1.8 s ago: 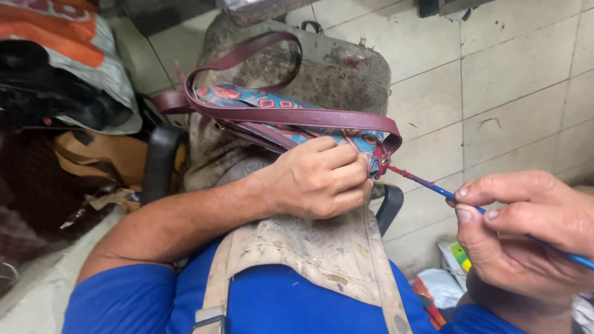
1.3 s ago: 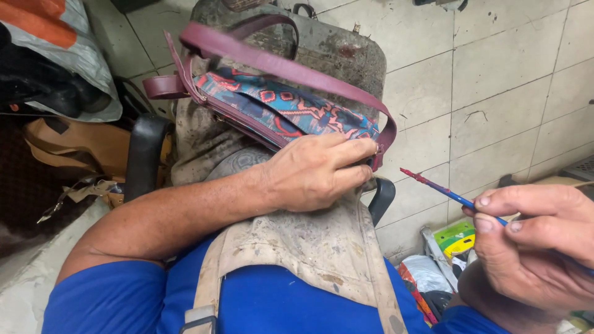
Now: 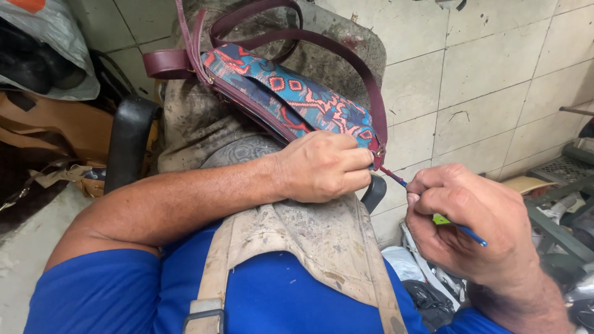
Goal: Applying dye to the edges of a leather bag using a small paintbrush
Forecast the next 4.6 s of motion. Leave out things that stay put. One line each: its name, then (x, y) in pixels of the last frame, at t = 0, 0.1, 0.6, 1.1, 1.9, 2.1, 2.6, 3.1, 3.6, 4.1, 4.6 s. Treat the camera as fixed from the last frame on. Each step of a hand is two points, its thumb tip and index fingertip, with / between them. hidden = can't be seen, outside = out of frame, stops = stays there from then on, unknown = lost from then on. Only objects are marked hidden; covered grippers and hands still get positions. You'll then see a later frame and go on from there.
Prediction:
blue patterned handbag with burgundy straps: (295, 102) (295, 101) (295, 101) (295, 101) (335, 112) (345, 133) (346, 193) (386, 214) (391, 187) (385, 189) (381, 190)
thin blue paintbrush: (432, 206) (435, 207) (447, 210) (452, 202) (500, 180) (433, 142) (503, 190) outside (588, 235) (582, 245) (570, 248)
left hand: (365, 171)/(348, 176) (366, 170)/(348, 177) (366, 171)/(349, 176) (365, 171)/(350, 177) (330, 138)/(345, 174) (323, 138)/(345, 171) (369, 153)/(369, 155) (500, 173)/(520, 151) (482, 117)/(498, 109) (478, 130)/(495, 108) (476, 133)/(494, 110)
right hand: (415, 193)/(419, 206) (416, 200)/(426, 212) (427, 196)/(446, 221) (434, 187)/(450, 210) (488, 166)/(468, 167) (405, 159)/(383, 122) (468, 185)/(459, 174) outside outside/(580, 237) (557, 228)/(571, 248) (547, 228)/(561, 253)

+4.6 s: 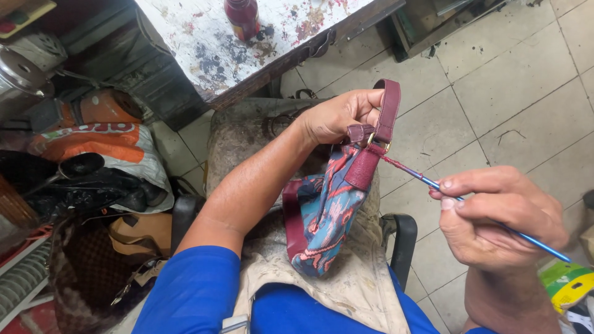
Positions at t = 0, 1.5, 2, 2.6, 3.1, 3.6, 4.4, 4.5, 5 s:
blue patterned handbag with burgundy straps: (327, 204) (322, 206) (325, 209) (330, 209) (328, 209) (323, 211) (302, 207) (301, 209) (305, 212)
thin blue paintbrush: (464, 201) (450, 219) (445, 214) (419, 213) (410, 214) (434, 226) (428, 205) (419, 218) (432, 222)
left hand: (369, 140)/(392, 121) (369, 152)/(386, 128) (388, 164)/(388, 133) (389, 166)/(395, 136) (390, 169)/(394, 137) (380, 165)/(386, 136) (344, 141)/(347, 113) (340, 138)/(348, 110) (341, 137)/(361, 118)
right hand: (441, 191)/(458, 208) (425, 215)/(448, 222) (430, 211)/(452, 227) (396, 211)/(414, 225) (386, 214)/(402, 221) (419, 221)/(435, 240) (408, 201)/(425, 211) (399, 214)/(412, 225) (401, 213)/(414, 222)

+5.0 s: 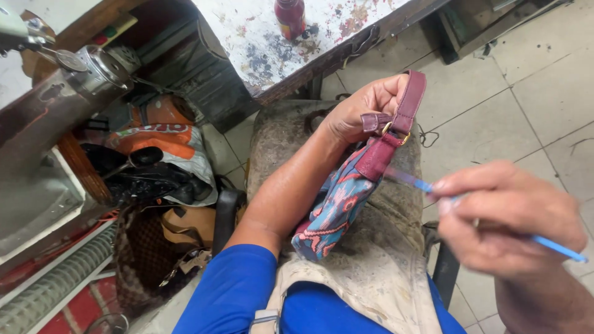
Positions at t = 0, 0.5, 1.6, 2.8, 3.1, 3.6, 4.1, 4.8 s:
blue patterned handbag with burgundy straps: (339, 199) (350, 191) (435, 169) (492, 127) (511, 142) (500, 140) (527, 139) (503, 146)
thin blue paintbrush: (473, 209) (571, 204) outside (517, 218) (534, 232) (570, 157) outside (585, 145)
left hand: (378, 124)/(399, 109) (410, 124)/(410, 98) (463, 76)/(450, 57) (467, 117)/(479, 95) (487, 97)/(484, 91) (418, 80)/(404, 83) (359, 106)/(374, 102) (426, 171)/(420, 142)
right hand: (439, 199)/(453, 208) outside outside (492, 209)/(502, 202) (523, 227)/(539, 204) (559, 154)/(575, 146) outside outside/(585, 148)

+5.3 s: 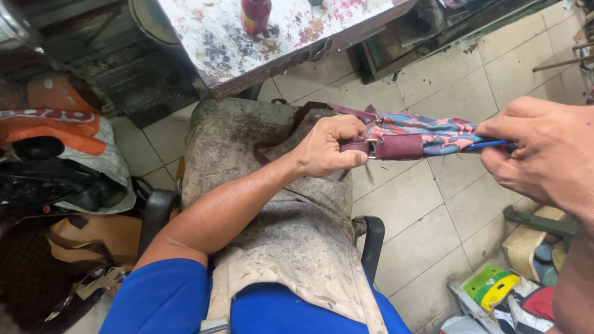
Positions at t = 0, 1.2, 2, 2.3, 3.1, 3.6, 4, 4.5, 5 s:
blue patterned handbag with burgundy straps: (427, 136) (338, 157) (299, 176) (230, 170) (203, 167) (202, 166) (206, 176) (215, 181) (248, 184)
thin blue paintbrush: (492, 144) (409, 88) (467, 128) (400, 66) outside outside (319, 56) (306, 186) (338, 230)
left hand: (367, 158)/(343, 151) (277, 164)/(266, 180) (239, 199)/(226, 172) (180, 204)/(168, 185) (167, 208)/(155, 179) (154, 208)/(150, 178) (168, 211)/(156, 188) (200, 231)/(192, 207) (265, 255)/(246, 233)
right hand: (493, 142)/(481, 146) (398, 112)/(394, 94) (427, 122)/(419, 118) unknown

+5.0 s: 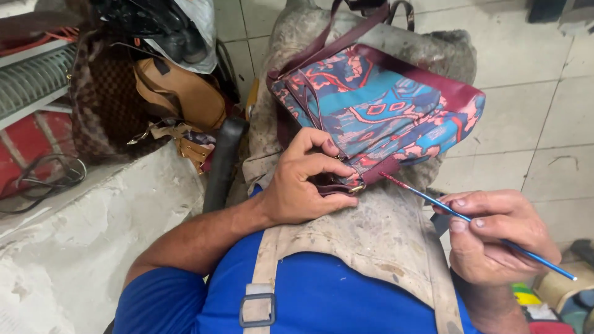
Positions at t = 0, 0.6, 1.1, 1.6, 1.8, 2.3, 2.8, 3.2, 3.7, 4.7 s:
thin blue paintbrush: (471, 222) (468, 233) (463, 229) (457, 230) (458, 230) (456, 244) (440, 243) (436, 240) (436, 240) (459, 236)
left hand: (357, 201)/(349, 170) (359, 214)/(351, 183) (356, 213)/(349, 185) stops
right hand: (458, 215)/(477, 226) (450, 227)/(470, 240) (446, 219)/(465, 234) (442, 220)/(460, 235) (442, 219)/(458, 235) (436, 226)/(450, 240) (418, 232)/(435, 244) (415, 230)/(430, 242) (414, 226)/(430, 242) (444, 222)/(457, 239)

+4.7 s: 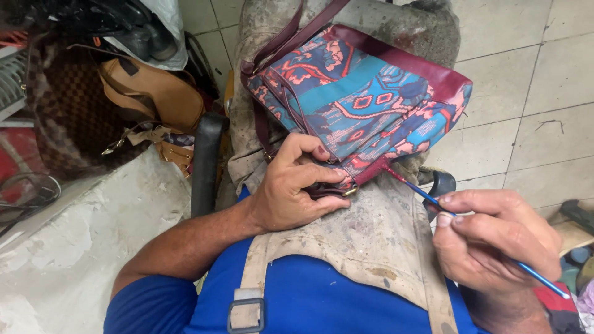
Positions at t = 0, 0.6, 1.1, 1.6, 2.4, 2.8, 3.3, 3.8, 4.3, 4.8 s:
right hand: (447, 208)/(462, 225) (444, 203)/(461, 219) (446, 203)/(462, 222) (444, 199)/(462, 215) (426, 213)/(445, 225) (431, 208)/(447, 222) (442, 201)/(460, 216) (441, 198)/(458, 214) (449, 207)/(464, 225) (446, 210)/(463, 227)

